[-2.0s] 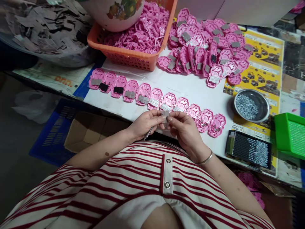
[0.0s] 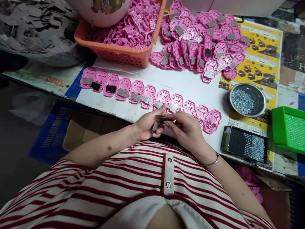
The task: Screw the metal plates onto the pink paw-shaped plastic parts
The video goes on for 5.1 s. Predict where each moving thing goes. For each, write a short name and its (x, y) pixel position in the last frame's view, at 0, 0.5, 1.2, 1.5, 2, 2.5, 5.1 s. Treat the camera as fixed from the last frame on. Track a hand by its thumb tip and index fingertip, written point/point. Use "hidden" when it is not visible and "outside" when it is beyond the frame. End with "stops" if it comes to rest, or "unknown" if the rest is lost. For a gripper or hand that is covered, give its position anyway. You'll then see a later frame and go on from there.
small dark metal plate: (165, 119) (171, 120) (203, 122) (195, 124) stops
small silver metal plate: hidden hidden hidden hidden (171, 122) (174, 120) (209, 132)
left hand: (166, 103)/(168, 119) (167, 109)/(171, 118) (170, 117)/(167, 123) (174, 120)/(163, 124) (179, 116)/(170, 118) (179, 118)/(171, 121) unknown
right hand: (165, 121)/(162, 117) (171, 119)/(168, 113) (207, 116)/(204, 116) (201, 116)/(198, 114) (168, 120)/(171, 127) (174, 120)/(176, 118) unknown

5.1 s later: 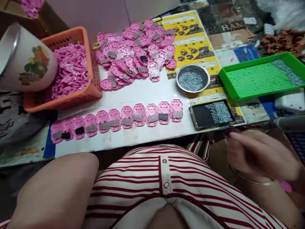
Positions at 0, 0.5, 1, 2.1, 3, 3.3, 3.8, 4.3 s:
gray electric screwdriver: hidden outside outside outside outside (277, 138) (253, 129) (243, 122)
pink paw-shaped plastic part: (177, 110) (177, 110) (177, 110) (177, 110) (177, 110) (175, 111) (181, 119) (180, 118)
small silver metal plate: (177, 114) (177, 114) (177, 114) (177, 114) (177, 114) (176, 116) (183, 124) (180, 124)

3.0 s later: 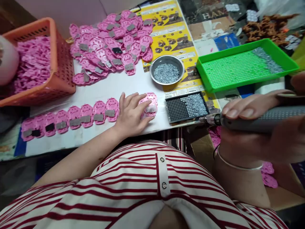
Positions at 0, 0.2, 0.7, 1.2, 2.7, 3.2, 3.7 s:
gray electric screwdriver: (267, 120) (216, 116) (189, 106) (178, 99) hidden hidden hidden
pink paw-shaped plastic part: (151, 105) (151, 103) (157, 110) (156, 110) (158, 110) stops
small silver metal plate: (151, 109) (152, 108) (159, 115) (156, 115) (160, 116) stops
left hand: (153, 114)/(153, 102) (153, 115)/(150, 103) (158, 116)/(156, 114) (153, 115)/(155, 111) (159, 115)/(158, 113) (155, 115)/(157, 115) (155, 116)/(157, 115)
right hand: (294, 116)/(303, 77) (226, 112)/(240, 76) (203, 92)/(189, 83) (183, 96)/(178, 76) unknown

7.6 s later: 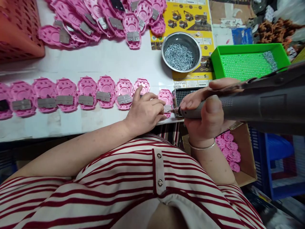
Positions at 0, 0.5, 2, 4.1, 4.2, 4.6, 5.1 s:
gray electric screwdriver: (245, 103) hidden (236, 106) hidden (235, 102) (279, 115) (304, 121)
left hand: (164, 113)/(162, 114) (166, 113)/(162, 114) (165, 113)/(166, 105) (165, 111)/(165, 106) (166, 112)/(166, 106) (166, 118)/(165, 110) (169, 122)/(172, 112)

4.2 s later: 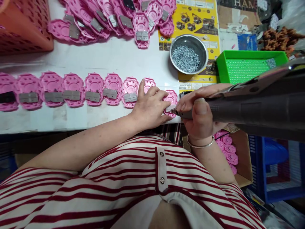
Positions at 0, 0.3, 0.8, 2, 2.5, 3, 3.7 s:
gray electric screwdriver: (243, 107) (286, 121) outside hidden hidden (255, 104) (273, 124)
pink paw-shaped plastic part: (171, 103) (174, 107) (180, 110) (172, 105) (172, 105) (173, 106) (174, 108)
small silver metal plate: (171, 109) (174, 113) (181, 116) (173, 111) (172, 112) (173, 112) (175, 113)
left hand: (170, 112)/(170, 107) (169, 119)/(169, 111) (173, 122)/(176, 113) (170, 117)/(170, 107) (169, 116)/(171, 107) (171, 118)/(173, 105) (173, 114)/(174, 114)
right hand: (196, 107)/(201, 91) (288, 106)/(296, 95) (271, 110)/(281, 101) unknown

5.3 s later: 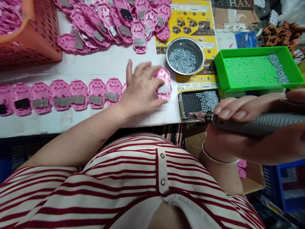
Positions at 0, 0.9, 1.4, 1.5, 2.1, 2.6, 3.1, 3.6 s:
gray electric screwdriver: (257, 123) (258, 123) (251, 119) (247, 116) (239, 95) (237, 89) (263, 98) (295, 111)
pink paw-shaped plastic part: (163, 83) (138, 35) stops
pink paw-shaped plastic part: hidden (164, 103) (166, 101) (166, 101) (166, 101) (166, 101) (166, 102) (172, 105)
small dark metal plate: hidden (162, 111) (163, 108) (164, 108) (165, 108) (166, 108) (166, 109) (171, 111)
small silver metal plate: (164, 89) (135, 41) stops
left hand: (169, 97)/(163, 86) (162, 116)/(163, 108) (161, 109)/(165, 105) (161, 108)/(164, 105) (162, 108)/(166, 106) (163, 108)/(166, 106) (164, 108)/(167, 107) (169, 112)/(171, 108)
right hand: (294, 109)/(290, 95) (283, 121)/(273, 101) (266, 113)/(259, 95) (252, 105)/(251, 91) (217, 87)/(219, 71) (202, 89)/(206, 72) (252, 85)/(255, 68) (270, 94)/(278, 86)

